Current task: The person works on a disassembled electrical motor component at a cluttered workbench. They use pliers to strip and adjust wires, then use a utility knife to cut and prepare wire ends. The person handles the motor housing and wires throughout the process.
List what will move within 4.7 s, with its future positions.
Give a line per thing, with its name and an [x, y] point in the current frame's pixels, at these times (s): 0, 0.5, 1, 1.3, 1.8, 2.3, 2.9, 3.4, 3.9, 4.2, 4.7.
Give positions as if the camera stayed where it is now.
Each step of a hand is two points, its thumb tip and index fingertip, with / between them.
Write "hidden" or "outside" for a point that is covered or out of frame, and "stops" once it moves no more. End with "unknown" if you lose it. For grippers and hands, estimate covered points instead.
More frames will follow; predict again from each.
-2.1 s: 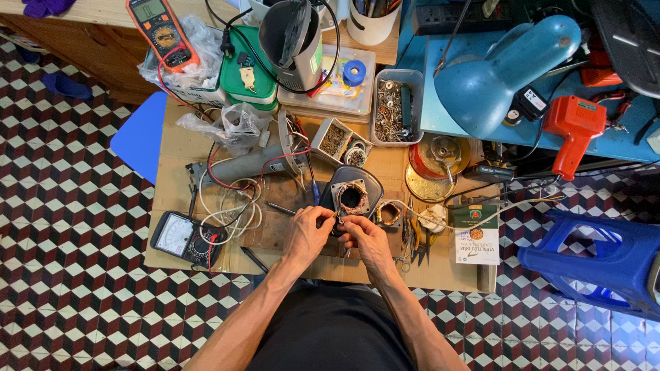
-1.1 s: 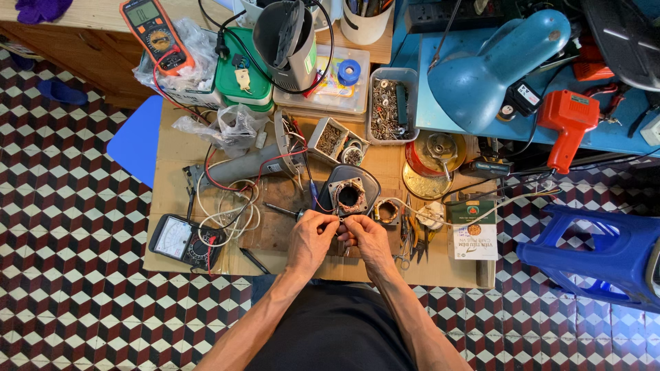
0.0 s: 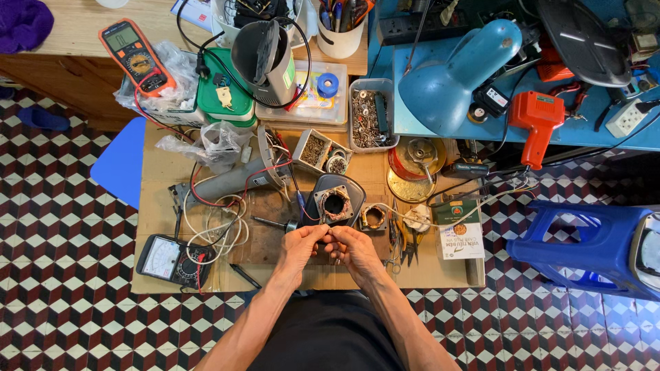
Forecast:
left hand: [323, 227]/[327, 233] [323, 227]/[326, 231] [325, 227]/[327, 231] [314, 230]/[315, 230] [317, 212]/[319, 208] [311, 213]/[311, 210] [306, 215]/[309, 216] [294, 214]/[306, 217] [306, 219]/[305, 206] [303, 218]/[303, 212] [305, 219]/[303, 214]
right hand: [336, 229]/[331, 233] [334, 229]/[330, 230] [335, 232]/[337, 227] [345, 230]/[342, 222] [341, 228]/[338, 205] [339, 227]/[341, 207] [322, 223]/[322, 217] [322, 223]/[322, 219] [322, 223]/[323, 219] [321, 222]/[322, 219] [315, 222]/[314, 216]

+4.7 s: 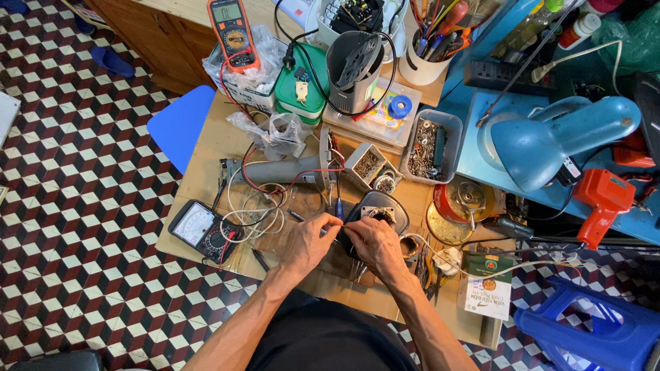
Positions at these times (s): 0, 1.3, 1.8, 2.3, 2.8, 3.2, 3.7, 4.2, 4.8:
left hand: [338, 228]/[337, 222] [314, 218]/[317, 220] [340, 225]/[339, 223] [340, 224]/[342, 226] [311, 199]/[315, 202] [335, 222]/[333, 219] [340, 223]/[340, 218] stops

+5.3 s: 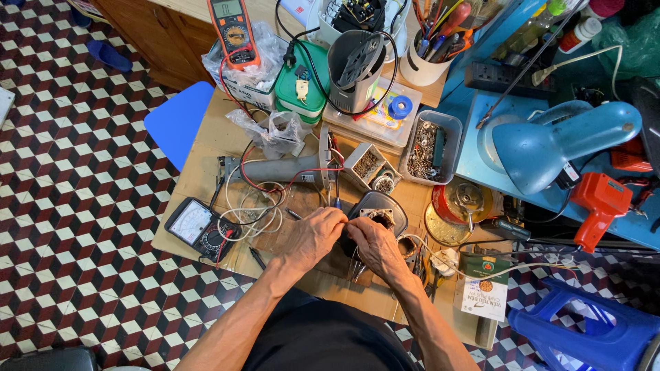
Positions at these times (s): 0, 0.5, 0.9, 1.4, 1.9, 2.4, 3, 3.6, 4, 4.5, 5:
left hand: [342, 226]/[341, 220] [328, 211]/[320, 209] [319, 213]/[323, 217] [323, 213]/[332, 217] [333, 218]/[335, 221] [324, 218]/[326, 226] [336, 237]/[344, 219] [336, 227]/[336, 232] [341, 236]/[337, 247] [341, 234]/[339, 237] [289, 230]/[287, 229]
right hand: [350, 228]/[349, 228] [352, 231]/[352, 230] [353, 228]/[352, 227] [352, 228]/[351, 227] [352, 228]/[351, 228] [351, 234]/[354, 219] [404, 288]/[388, 294] [366, 264]/[362, 257] [340, 254]/[335, 254] [365, 294]/[358, 292] [395, 267]/[390, 273]

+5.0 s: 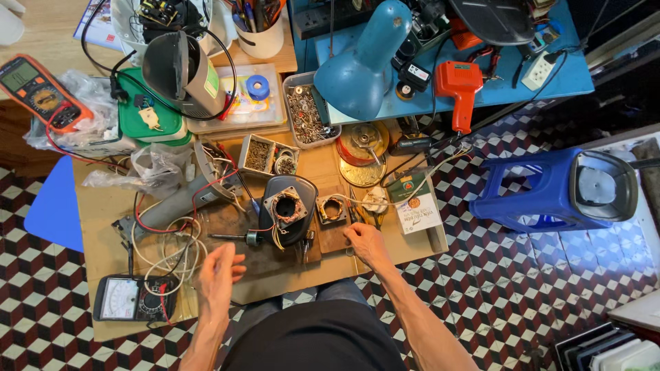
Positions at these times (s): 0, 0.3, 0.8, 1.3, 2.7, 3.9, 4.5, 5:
yellow-handled pliers: hidden hidden hidden hidden outside outside [276, 3] outside
left hand: [228, 250]/[231, 249] [247, 287]/[257, 298] [278, 279]/[284, 282] [287, 267]/[291, 269] [282, 240]/[286, 248] [224, 142]/[229, 144] [228, 126]/[229, 128] [268, 6]/outside
right hand: [344, 227]/[345, 234] [366, 228]/[369, 237] [376, 223]/[381, 212] [365, 216]/[372, 198] [304, 175]/[303, 177] [283, 28]/[322, 4] [272, 43]/[313, 14] [244, 47]/[278, 27]

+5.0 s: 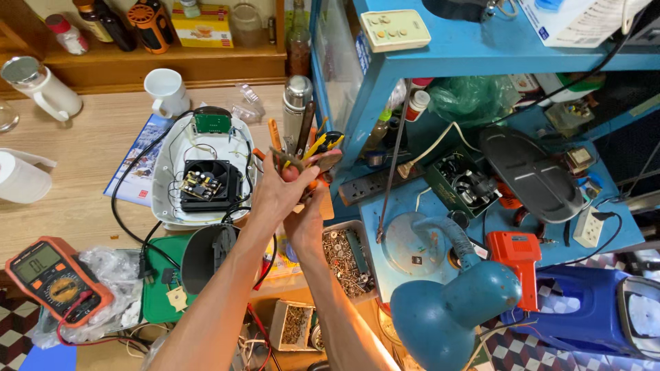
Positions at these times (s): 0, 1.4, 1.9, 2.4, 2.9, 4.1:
red-handled scissors: [315, 165] [293, 175] [272, 173] [263, 175] [251, 162] outside
yellow-handled pliers: [312, 153] [282, 248] stops
left hand: [311, 171]/[276, 154] [303, 174]/[238, 126] [273, 168]/[238, 108] [265, 170]/[251, 164] [254, 148]/[234, 155] outside
right hand: [281, 200]/[314, 176] [293, 297]/[309, 266] [295, 306]/[312, 277] [288, 340]/[300, 304] [302, 351]/[308, 329] outside

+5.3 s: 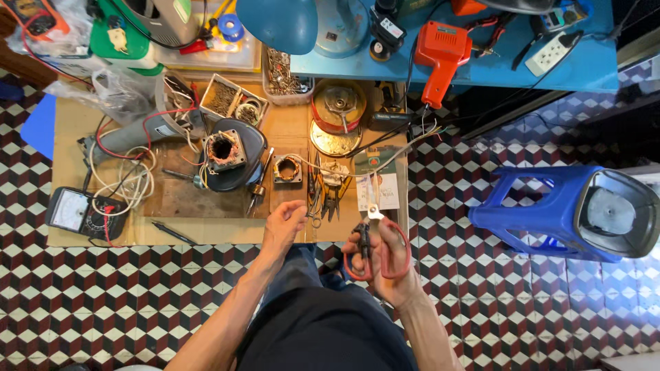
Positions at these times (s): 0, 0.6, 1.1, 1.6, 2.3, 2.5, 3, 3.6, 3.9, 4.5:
small motor stator with long white cord: [288, 169] [288, 169] [296, 173] [296, 175] [301, 155] [307, 152] [300, 154] [300, 166] stops
red-handled scissors: [375, 232] [349, 209] [359, 211] [372, 210] [388, 218] [385, 218] [371, 198] [363, 173] stops
left hand: [304, 207]/[305, 203] [329, 217]/[332, 213] [298, 175]/[281, 176] [293, 174]/[280, 175] [303, 165]/[286, 150] [307, 162]/[295, 150] [306, 166]/[296, 155] [308, 193]/[301, 152] [311, 192]/[304, 149] [316, 188]/[311, 155]
right hand: [388, 225]/[359, 232] [350, 196]/[334, 210] [348, 223]/[364, 227] [361, 223]/[379, 223] [384, 242]/[396, 228] [369, 230]/[387, 224] [347, 200]/[347, 209] [339, 163]/[342, 164] [339, 162]/[344, 162] [341, 167]/[349, 166]

